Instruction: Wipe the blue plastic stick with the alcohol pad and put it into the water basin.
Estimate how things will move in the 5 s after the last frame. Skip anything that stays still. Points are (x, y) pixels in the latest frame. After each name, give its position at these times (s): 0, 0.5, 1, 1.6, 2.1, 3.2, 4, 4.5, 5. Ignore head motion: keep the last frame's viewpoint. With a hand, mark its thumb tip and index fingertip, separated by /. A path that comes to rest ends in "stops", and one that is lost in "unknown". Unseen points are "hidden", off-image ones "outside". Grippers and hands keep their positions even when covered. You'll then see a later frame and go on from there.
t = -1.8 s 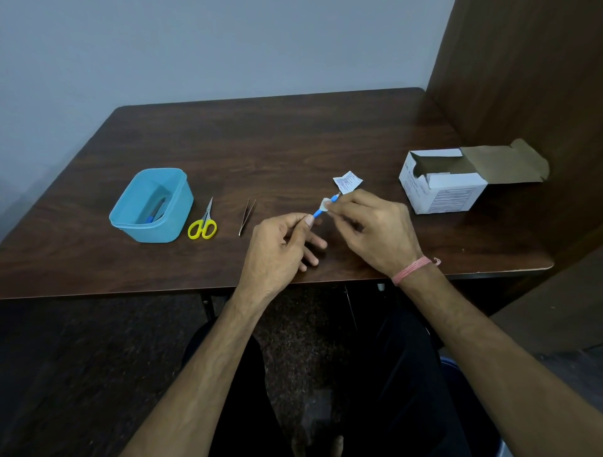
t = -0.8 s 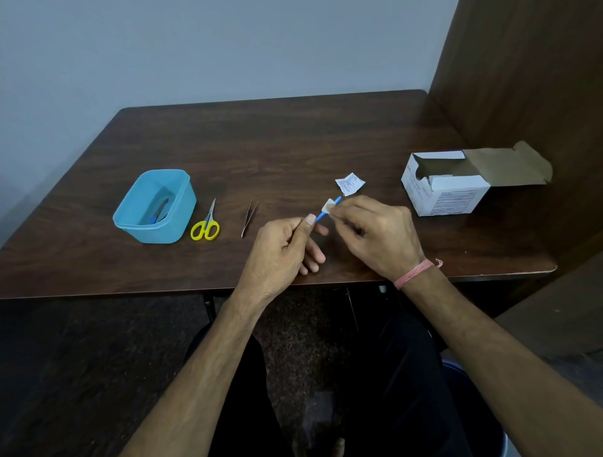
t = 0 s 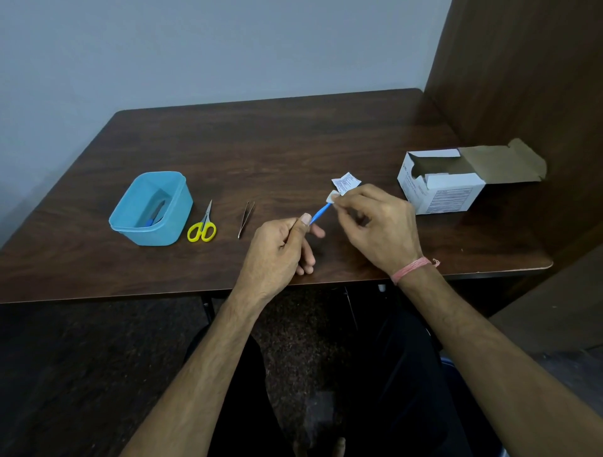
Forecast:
blue plastic stick: (320, 213) (320, 211) (319, 209) (324, 215) (325, 215) (324, 216) (332, 217) (333, 219) (329, 215)
small white alcohol pad: (333, 197) (334, 196) (325, 201) (332, 202) (329, 205) (328, 206) (331, 210) (331, 215) (330, 215)
left hand: (302, 212)/(320, 234) (303, 211)/(318, 238) (307, 214)/(323, 233) (313, 218)/(325, 235) (312, 219)/(325, 234) (308, 227)/(313, 225) (311, 228)/(312, 224) (315, 230)/(317, 226) (307, 219)/(309, 224)
right hand: (342, 200)/(338, 198) (345, 201)/(340, 196) (335, 210)/(329, 200) (339, 207)/(329, 201) (338, 208)/(330, 200) (336, 212)/(332, 206) (338, 206)/(332, 176) (345, 212)/(335, 207) (349, 209)/(341, 207)

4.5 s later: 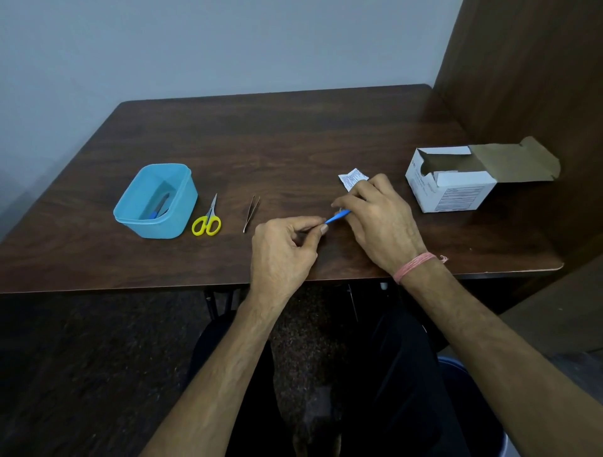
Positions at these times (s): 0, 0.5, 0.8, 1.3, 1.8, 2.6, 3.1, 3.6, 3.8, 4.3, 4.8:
blue plastic stick: (340, 215) (336, 211) (336, 210) (339, 213) (332, 218) (334, 213) (335, 209) (335, 208) (333, 211) (334, 209) (330, 203)
small white alcohol pad: (338, 211) (337, 211) (336, 212) (335, 212) (328, 216) (320, 210) (327, 212) (341, 204) (337, 209) (339, 206) (354, 195)
left hand: (321, 226)/(323, 222) (313, 215)/(316, 220) (312, 215)/(314, 219) (314, 217)/(316, 218) (321, 212)/(323, 220) (305, 207)/(317, 216) (311, 210)/(321, 217) (308, 209)/(318, 218) (308, 211)/(317, 218) (311, 218)/(317, 219) (303, 209)/(309, 212)
right hand: (352, 208)/(342, 203) (356, 205)/(349, 203) (354, 206)/(347, 202) (341, 211)/(346, 207) (337, 210)/(336, 208) (330, 210)/(329, 204) (340, 204)/(336, 200) (349, 198)/(350, 198) (349, 200)/(347, 200) (348, 201)/(347, 199) (364, 188)/(363, 190)

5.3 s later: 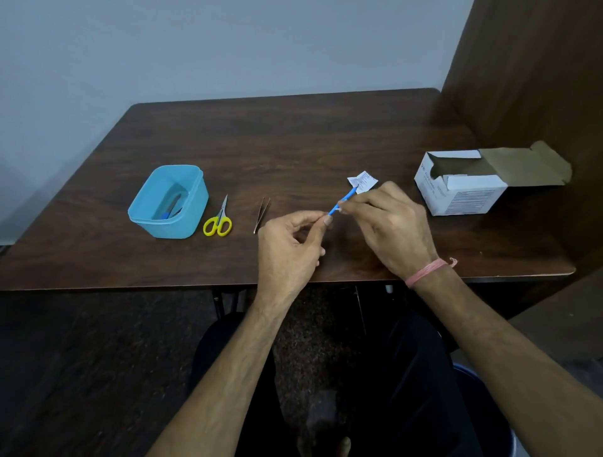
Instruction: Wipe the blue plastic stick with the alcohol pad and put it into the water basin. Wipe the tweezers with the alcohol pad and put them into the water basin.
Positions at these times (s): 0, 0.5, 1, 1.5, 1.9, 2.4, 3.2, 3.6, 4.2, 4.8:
blue plastic stick: (342, 201) (344, 203) (341, 205) (340, 205) (340, 205) (241, 179) (170, 199) (173, 205) stops
small white alcohol pad: (337, 206) (340, 206) (344, 202) (333, 216) (358, 195) (357, 199) (311, 221) (312, 216) (328, 205) (341, 208)
metal tweezers: (261, 216) (261, 216) (261, 216) (261, 216) (261, 216) (261, 216) (261, 216) (261, 216) (291, 209) (332, 215)
left hand: (324, 217)/(327, 217) (325, 221)/(331, 218) (326, 224)/(329, 216) (327, 223)/(335, 214) (314, 214)/(320, 209) (214, 197)/(213, 189) (159, 206)/(152, 198) (239, 203)/(232, 206) (281, 218)/(286, 218) (320, 225)/(329, 227)
right hand: (358, 203)/(347, 200) (362, 201)/(348, 197) (360, 198)/(350, 196) (349, 211)/(340, 212) (370, 194)/(368, 195) (367, 203)/(367, 202) (311, 222)/(314, 223) (313, 220)/(316, 221) (333, 208)/(327, 205) (355, 208)/(346, 206)

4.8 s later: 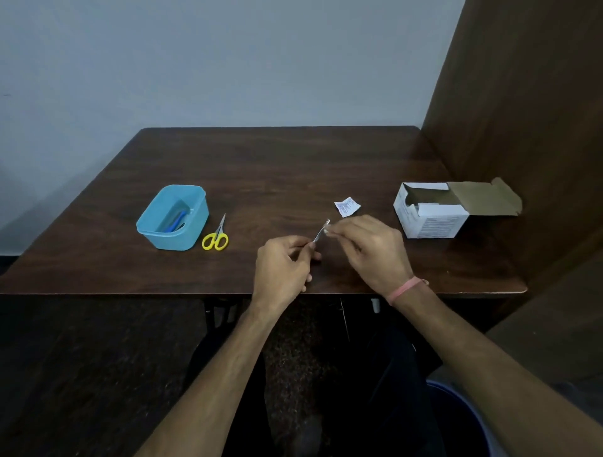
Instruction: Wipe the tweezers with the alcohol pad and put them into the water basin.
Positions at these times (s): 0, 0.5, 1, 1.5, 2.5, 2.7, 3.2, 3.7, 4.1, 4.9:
small white alcohol pad: (327, 229) (324, 229) (318, 239) (329, 231) (325, 235) (332, 228) (333, 227) (333, 230) (327, 236) (317, 245)
right hand: (339, 229)/(331, 227) (338, 232)/(330, 226) (330, 239)/(323, 236) (338, 231)/(334, 227) (334, 236)/(330, 232) (340, 229)/(339, 225) (338, 230)/(339, 227) (340, 231)/(339, 229) (334, 240)/(333, 237) (324, 249)/(324, 245)

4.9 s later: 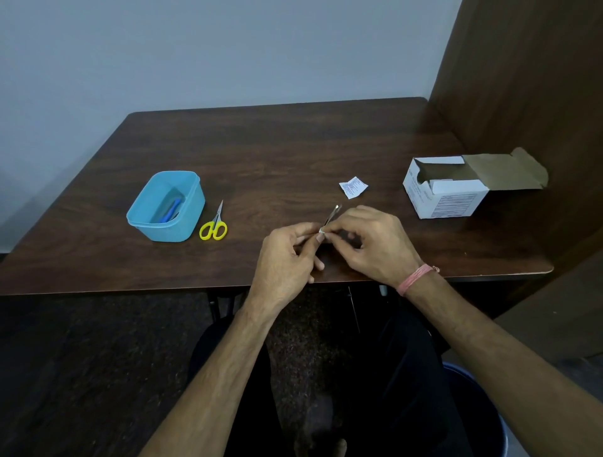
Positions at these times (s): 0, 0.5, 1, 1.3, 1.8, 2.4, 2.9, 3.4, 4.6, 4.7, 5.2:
small white alcohol pad: (322, 230) (329, 222) (343, 208) (339, 212) (324, 227) (328, 221) (328, 221) (327, 220) (320, 231) (320, 232) (334, 216)
right hand: (330, 234)/(329, 230) (336, 225)/(336, 224) (349, 211)/(348, 209) (345, 215)/(346, 213) (332, 231)/(332, 228) (335, 223)/(336, 222) (335, 225)/(335, 222) (334, 223)/(336, 221) (330, 231)/(328, 230) (330, 232)/(327, 230) (342, 218)/(343, 217)

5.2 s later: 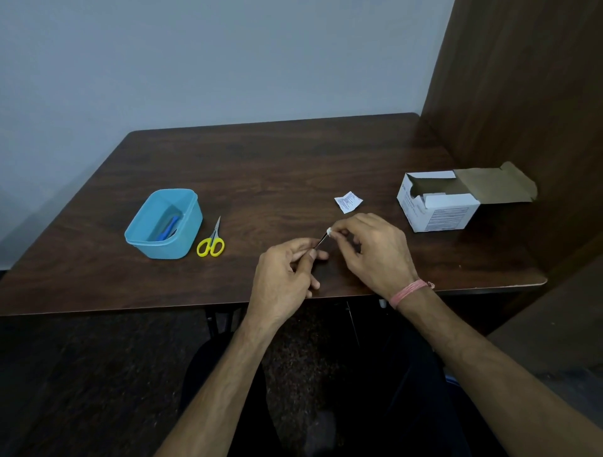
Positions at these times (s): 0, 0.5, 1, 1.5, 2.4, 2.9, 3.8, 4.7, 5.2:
small white alcohol pad: (329, 231) (335, 228) (319, 242) (334, 227) (318, 244) (341, 220) (337, 224) (323, 244) (321, 249)
left hand: (308, 250)/(319, 241) (309, 251)/(318, 242) (309, 250)/(323, 243) (309, 249)/(323, 242) (307, 251)/(319, 242) (304, 247)/(317, 241) (305, 249)/(316, 240) (305, 250)/(318, 242) (311, 250)/(304, 248)
right hand: (338, 233)/(338, 232) (342, 231)/(342, 231) (327, 244)/(328, 242) (341, 229)/(342, 230) (325, 243)/(326, 241) (348, 221)/(348, 222) (344, 228)/(342, 222) (330, 242)/(328, 239) (329, 244)/(323, 242)

